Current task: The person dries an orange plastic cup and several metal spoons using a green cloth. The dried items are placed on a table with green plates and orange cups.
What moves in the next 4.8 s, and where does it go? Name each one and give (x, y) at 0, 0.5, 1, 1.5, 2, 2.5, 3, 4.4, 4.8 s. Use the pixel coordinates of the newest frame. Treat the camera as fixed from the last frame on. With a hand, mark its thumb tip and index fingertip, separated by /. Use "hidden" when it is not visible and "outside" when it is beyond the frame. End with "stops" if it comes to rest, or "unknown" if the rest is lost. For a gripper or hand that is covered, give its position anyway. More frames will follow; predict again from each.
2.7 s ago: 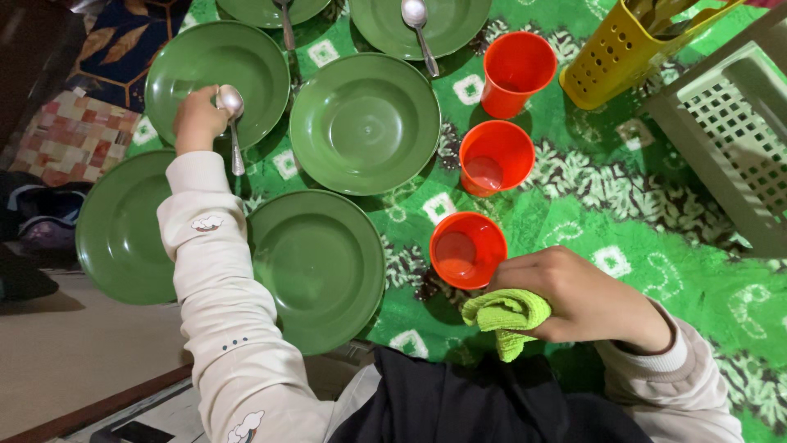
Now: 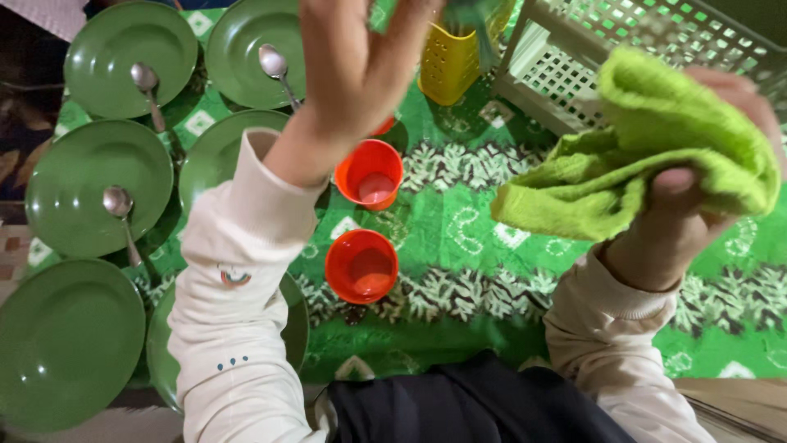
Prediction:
lime green cloth: (646, 148) (516, 216) (518, 203) (514, 210) (551, 217) (517, 217) (491, 221) (486, 234) (521, 214)
metal spoon: (473, 31) (515, 211) (500, 186) (536, 178) (521, 214) (534, 181) (511, 190) (500, 200) (478, 224)
left hand: outside (496, 225)/(505, 191) (465, 220)/(478, 207) (473, 219)/(489, 213) (479, 232)/(465, 238) (467, 225)/(471, 218) (453, 227)/(461, 228) (442, 241)/(446, 245) (453, 244)/(438, 251)
right hand: (666, 187)/(671, 103) (488, 233)/(488, 187) (529, 183)/(534, 154) (492, 221)/(510, 181) (592, 194)/(566, 166) (504, 224)/(522, 188) (474, 230)/(488, 195) (457, 253)/(475, 225) (531, 200)/(526, 179)

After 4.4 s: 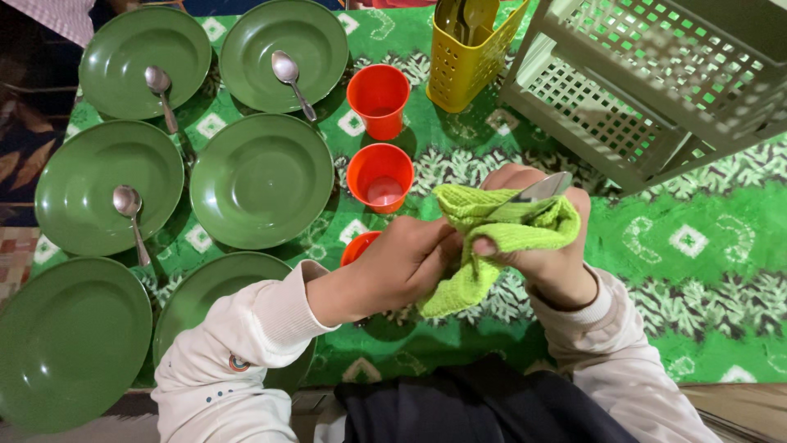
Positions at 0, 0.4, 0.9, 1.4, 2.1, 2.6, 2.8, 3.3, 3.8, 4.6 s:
lime green cloth: (502, 234) (535, 215) (517, 205) (490, 208) (494, 215) (533, 219) (506, 224) (513, 243) (490, 248) (497, 249)
metal spoon: (514, 201) (492, 224) (485, 218) (505, 161) (511, 164) (484, 250) (500, 208) (469, 257) (489, 226) (489, 228)
left hand: (457, 241)/(460, 245) (468, 243)/(452, 251) (465, 235)/(462, 231) (454, 253)/(461, 207) (464, 272)/(464, 216) (473, 294)/(473, 255) (465, 295)/(470, 240) (452, 304)/(443, 271) (446, 302)/(443, 257) (453, 313)/(448, 266)
right hand: (474, 251)/(490, 225) (548, 200)/(540, 181) (527, 187)/(518, 173) (486, 197)/(482, 158) (503, 191)/(498, 156) (552, 183)/(525, 187) (504, 215)/(498, 191) (525, 227)/(510, 212) (479, 256)/(487, 223) (492, 248)/(491, 219)

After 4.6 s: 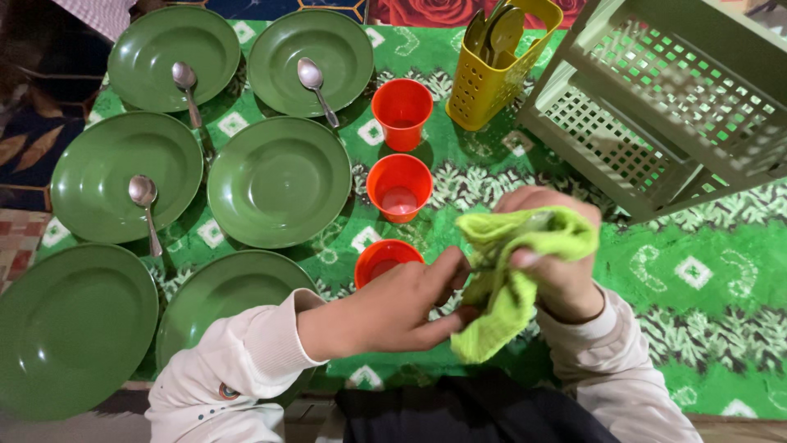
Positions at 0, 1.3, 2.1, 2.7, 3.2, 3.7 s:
lime green cloth: (516, 261) (495, 266) (493, 267) (523, 225) (523, 221) (516, 222)
metal spoon: (507, 240) (510, 228) (500, 226) (325, 191) (285, 195) (297, 197)
left hand: (466, 320)/(464, 274) (467, 321)/(468, 264) (468, 319)/(469, 261) (288, 245)/(297, 199) (286, 213)/(296, 198) (297, 221)/(308, 206)
right hand: (514, 259)/(511, 231) (481, 281)/(495, 256) (477, 274)/(487, 244) (497, 231)/(514, 210) (494, 226)/(514, 205) (491, 227)/(510, 205)

